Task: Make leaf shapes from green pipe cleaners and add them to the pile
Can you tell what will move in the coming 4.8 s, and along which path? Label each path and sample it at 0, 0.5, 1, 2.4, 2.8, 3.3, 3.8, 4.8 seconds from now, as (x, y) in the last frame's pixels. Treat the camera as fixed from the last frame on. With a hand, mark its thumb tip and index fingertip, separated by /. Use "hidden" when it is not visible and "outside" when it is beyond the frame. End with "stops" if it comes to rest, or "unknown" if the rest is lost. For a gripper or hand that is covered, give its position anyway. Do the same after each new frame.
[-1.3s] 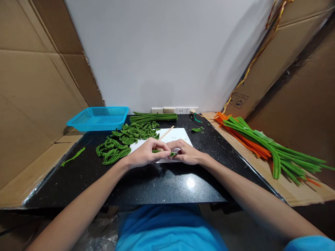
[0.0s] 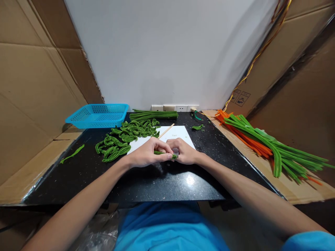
right hand: (168, 158)/(171, 159) (166, 155)/(170, 156) (168, 156)/(174, 157) (171, 157)/(176, 157) (171, 157)/(177, 156) (171, 157)/(176, 156) (170, 156)/(173, 156) (171, 157)/(177, 157)

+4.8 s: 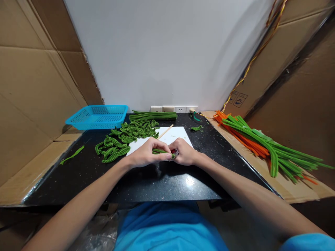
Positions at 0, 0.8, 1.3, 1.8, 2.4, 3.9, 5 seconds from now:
red-handled pliers: (174, 152) (175, 151) (175, 152) (174, 154) (174, 151) (172, 151) (174, 142)
green pipe cleaner leaf: (163, 152) (162, 151) (162, 151) (160, 152) (161, 151) (158, 150) (157, 143)
short green pipe cleaner piece: hidden hidden hidden hidden hidden (162, 146) (197, 193)
left hand: (173, 158)/(170, 160) (172, 157)/(170, 158) (172, 156)/(170, 159) (170, 159)/(169, 159) (171, 156)/(171, 157) (171, 157)/(169, 157) (168, 145)/(170, 142)
right hand: (170, 158)/(176, 158) (172, 155)/(175, 156) (172, 156)/(177, 156) (172, 156)/(174, 157) (171, 151)/(176, 154) (168, 156)/(168, 160) (169, 144)/(170, 143)

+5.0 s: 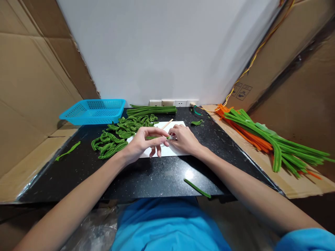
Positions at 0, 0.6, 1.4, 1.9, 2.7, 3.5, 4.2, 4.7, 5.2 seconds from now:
red-handled pliers: (173, 137) (171, 137) (175, 137) (175, 138) (175, 138) (188, 124) (210, 113) (211, 112) (190, 123)
green pipe cleaner leaf: (155, 138) (156, 140) (153, 136) (152, 134) (151, 133) (143, 130) (149, 131) stops
short green pipe cleaner piece: (197, 188) (197, 188) (197, 188) (195, 189) (208, 141) hidden hidden hidden hidden
left hand: (167, 140)/(168, 137) (169, 143)/(166, 145) (163, 136)/(161, 136) (161, 137)/(161, 133) (158, 127)/(158, 124) (149, 122)/(148, 120) (149, 128)/(151, 126) (150, 128)/(151, 126) (153, 123)/(152, 129)
right hand: (168, 139)/(169, 138) (166, 138)/(168, 136) (171, 126)/(174, 135) (190, 201)/(201, 190) (200, 139)/(198, 133) (186, 127)/(187, 126) (205, 115)/(206, 118) (207, 116)/(207, 118) (186, 129)/(188, 123)

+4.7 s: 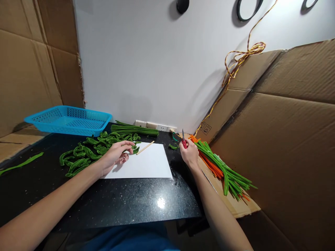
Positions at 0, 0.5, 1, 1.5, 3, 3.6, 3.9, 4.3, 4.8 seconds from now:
red-handled pliers: (184, 142) (168, 148) (156, 157) (158, 152) stops
green pipe cleaner leaf: (132, 150) (132, 150) (132, 150) (139, 158) (146, 161) (146, 164) (144, 166) (148, 164) (150, 165)
left hand: (132, 147)/(134, 145) (137, 143)/(134, 148) (136, 146)/(136, 146) (146, 157)/(143, 156) (149, 159)/(143, 167) (150, 162)/(146, 169) (151, 161)/(149, 170) (152, 163)/(149, 168) (152, 164)/(150, 169)
right hand: (181, 143)/(181, 145) (164, 151)/(166, 146) (152, 165)/(154, 150) (150, 160)/(147, 152) (149, 161)/(149, 167) (151, 162)/(152, 167) (148, 162)/(150, 166) (151, 163)/(151, 167) (151, 163)/(150, 167)

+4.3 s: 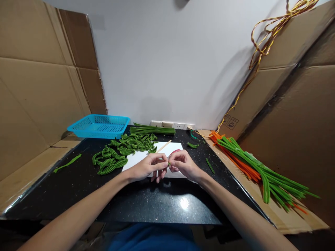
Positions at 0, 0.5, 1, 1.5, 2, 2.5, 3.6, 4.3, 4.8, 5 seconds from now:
green pipe cleaner leaf: (167, 165) (168, 165) (168, 164) (167, 162) (162, 153) (155, 148) stops
left hand: (170, 163)/(167, 169) (170, 165)/(169, 170) (170, 164)/(169, 169) (169, 164)/(168, 169) (165, 154)/(164, 155) (160, 148)/(158, 148) stops
right hand: (169, 163)/(170, 168) (170, 164)/(169, 168) (169, 163)/(170, 167) (168, 163)/(169, 168) (176, 156)/(176, 148) (173, 159)/(170, 153) (170, 157)/(169, 154) (167, 157)/(168, 152) stops

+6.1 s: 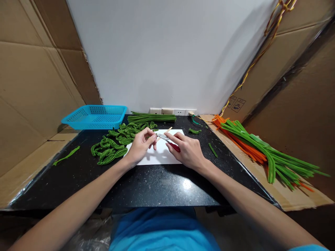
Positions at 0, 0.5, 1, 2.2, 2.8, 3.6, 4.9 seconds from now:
red-handled pliers: (172, 143) (172, 141) (171, 143) (172, 140) (175, 141) (182, 137) (182, 137)
green pipe cleaner leaf: (154, 135) (153, 136) (151, 141) (152, 137) (152, 138) (163, 143) (167, 145)
left hand: (159, 134)/(155, 138) (157, 134)/(156, 134) (158, 132)/(156, 135) (157, 134)/(154, 139) (155, 133)/(158, 139) (165, 141)/(162, 132) (172, 153)/(170, 138)
right hand: (167, 144)/(165, 134) (168, 141)/(167, 133) (171, 147)/(170, 139) (171, 146)/(170, 133) (175, 139)/(174, 141) (164, 151)/(157, 145) (168, 148)/(162, 144)

